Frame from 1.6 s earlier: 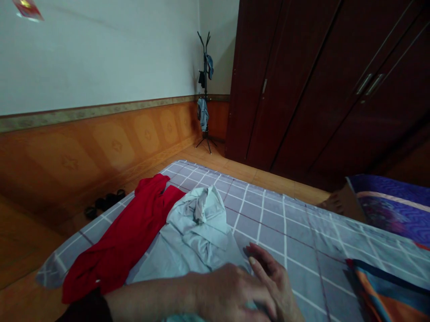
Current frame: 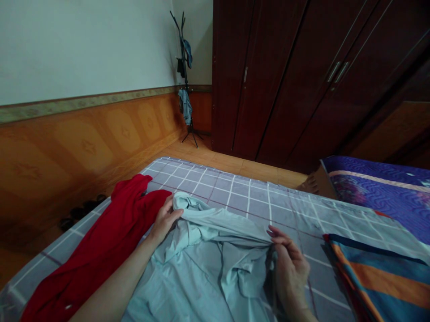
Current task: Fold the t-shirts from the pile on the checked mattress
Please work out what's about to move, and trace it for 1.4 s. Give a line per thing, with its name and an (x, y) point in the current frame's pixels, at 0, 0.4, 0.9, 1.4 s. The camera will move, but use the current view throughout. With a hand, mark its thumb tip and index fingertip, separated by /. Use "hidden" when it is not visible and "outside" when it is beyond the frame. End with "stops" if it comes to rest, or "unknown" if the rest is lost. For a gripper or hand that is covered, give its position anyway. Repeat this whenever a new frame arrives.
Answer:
light blue t-shirt: (202, 268) (212, 271) (209, 281) (185, 297)
left hand: (183, 209)/(184, 201) (200, 242)/(196, 245) (184, 310)/(190, 320) (145, 263)/(158, 259)
right hand: (273, 242)/(272, 244) (264, 241)/(265, 227) (250, 253)/(247, 228) (231, 302)/(221, 300)

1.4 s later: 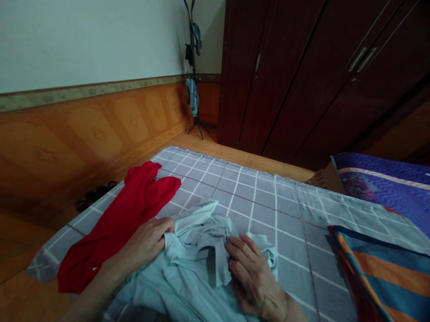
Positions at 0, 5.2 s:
light blue t-shirt: (196, 268) (232, 231)
left hand: (159, 238)/(170, 236) (216, 170)/(220, 172)
right hand: (237, 275)/(229, 272) (249, 204)/(252, 195)

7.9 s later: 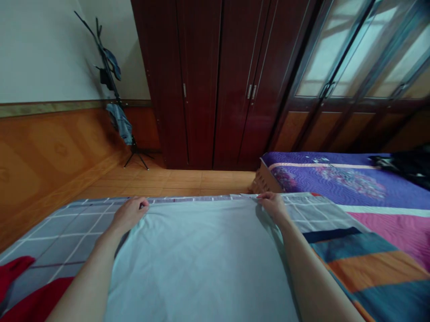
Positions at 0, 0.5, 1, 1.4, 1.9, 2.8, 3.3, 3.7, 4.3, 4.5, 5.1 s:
light blue t-shirt: (202, 273) (201, 269) (200, 268) (201, 269) (203, 269) (210, 268) (207, 270) (210, 271) (195, 301) (187, 309) (193, 305)
left hand: (147, 205)/(147, 208) (146, 205)/(146, 202) (146, 205)/(143, 209) (146, 201)/(142, 208) (148, 205)/(144, 211) (159, 200)/(161, 195) (201, 224)/(203, 207) (201, 222)/(201, 205) (165, 225)/(160, 208) (153, 229)/(147, 213) (149, 251)/(142, 230)
right hand: (260, 201)/(257, 200) (255, 202)/(252, 200) (252, 212)/(251, 203) (254, 208)/(255, 201) (260, 203)/(259, 203) (250, 196)/(254, 189) (209, 216)/(212, 202) (210, 214)/(214, 200) stops

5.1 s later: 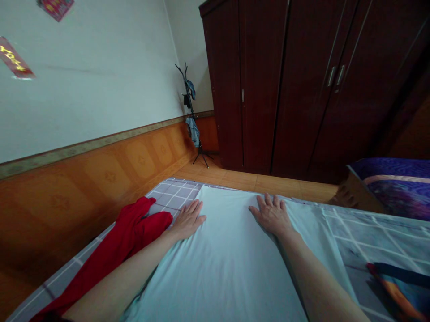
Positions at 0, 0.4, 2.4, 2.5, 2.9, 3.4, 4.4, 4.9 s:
light blue t-shirt: (228, 268) (235, 263) (235, 251) (242, 251) (234, 258) (217, 297) (219, 310) (208, 312)
left hand: (203, 217)/(200, 204) (216, 209)/(214, 197) (217, 239)/(220, 219) (207, 243)/(209, 221) (189, 279)/(194, 255) (124, 300)/(134, 268) (74, 296)/(73, 293) (85, 296)/(87, 297)
right hand: (252, 207)/(259, 196) (234, 217)/(236, 202) unknown

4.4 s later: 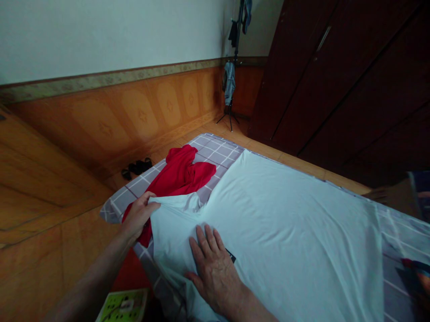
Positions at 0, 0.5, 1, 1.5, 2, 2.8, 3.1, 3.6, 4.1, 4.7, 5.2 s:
light blue t-shirt: (272, 246) (275, 247) (275, 247) (276, 247) (277, 242) (276, 230) (276, 233) (274, 255) (276, 257) (279, 264) (261, 248)
left hand: (161, 203)/(158, 201) (179, 207)/(177, 208) (193, 252)/(197, 234) (175, 288)/(178, 284) (207, 204)/(211, 205) (209, 204)/(211, 201) (210, 199)/(212, 198) (211, 261)/(228, 225) outside outside outside
right hand: (192, 276)/(189, 240) (195, 261)/(189, 235) (225, 227)/(225, 213) (233, 232)/(227, 216) (232, 232)/(226, 218) (229, 230)/(224, 220) (224, 231)/(221, 216) (233, 246)/(234, 220) outside unknown

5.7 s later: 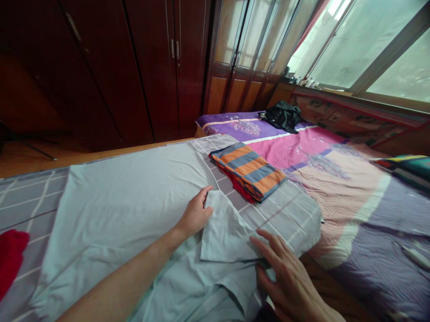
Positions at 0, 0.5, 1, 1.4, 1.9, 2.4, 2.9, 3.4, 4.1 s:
light blue t-shirt: (144, 234) (144, 232) (149, 224) (153, 218) (160, 214) (156, 217) (153, 218) (151, 219) (149, 220)
left hand: (211, 208)/(214, 187) (207, 204)/(210, 188) (223, 199)/(217, 191) (225, 193)/(226, 195) (234, 194)/(238, 184) (226, 193)/(221, 191) (231, 190)/(225, 184) (214, 198)/(218, 186) (207, 196)/(208, 187)
right hand: (264, 262)/(250, 241) (271, 263)/(260, 259) (269, 253)/(264, 253) (271, 262)/(261, 260) (274, 255)/(267, 247) (271, 255)/(260, 249) (262, 254)/(253, 249) (262, 258)/(252, 253) (258, 258)/(249, 253)

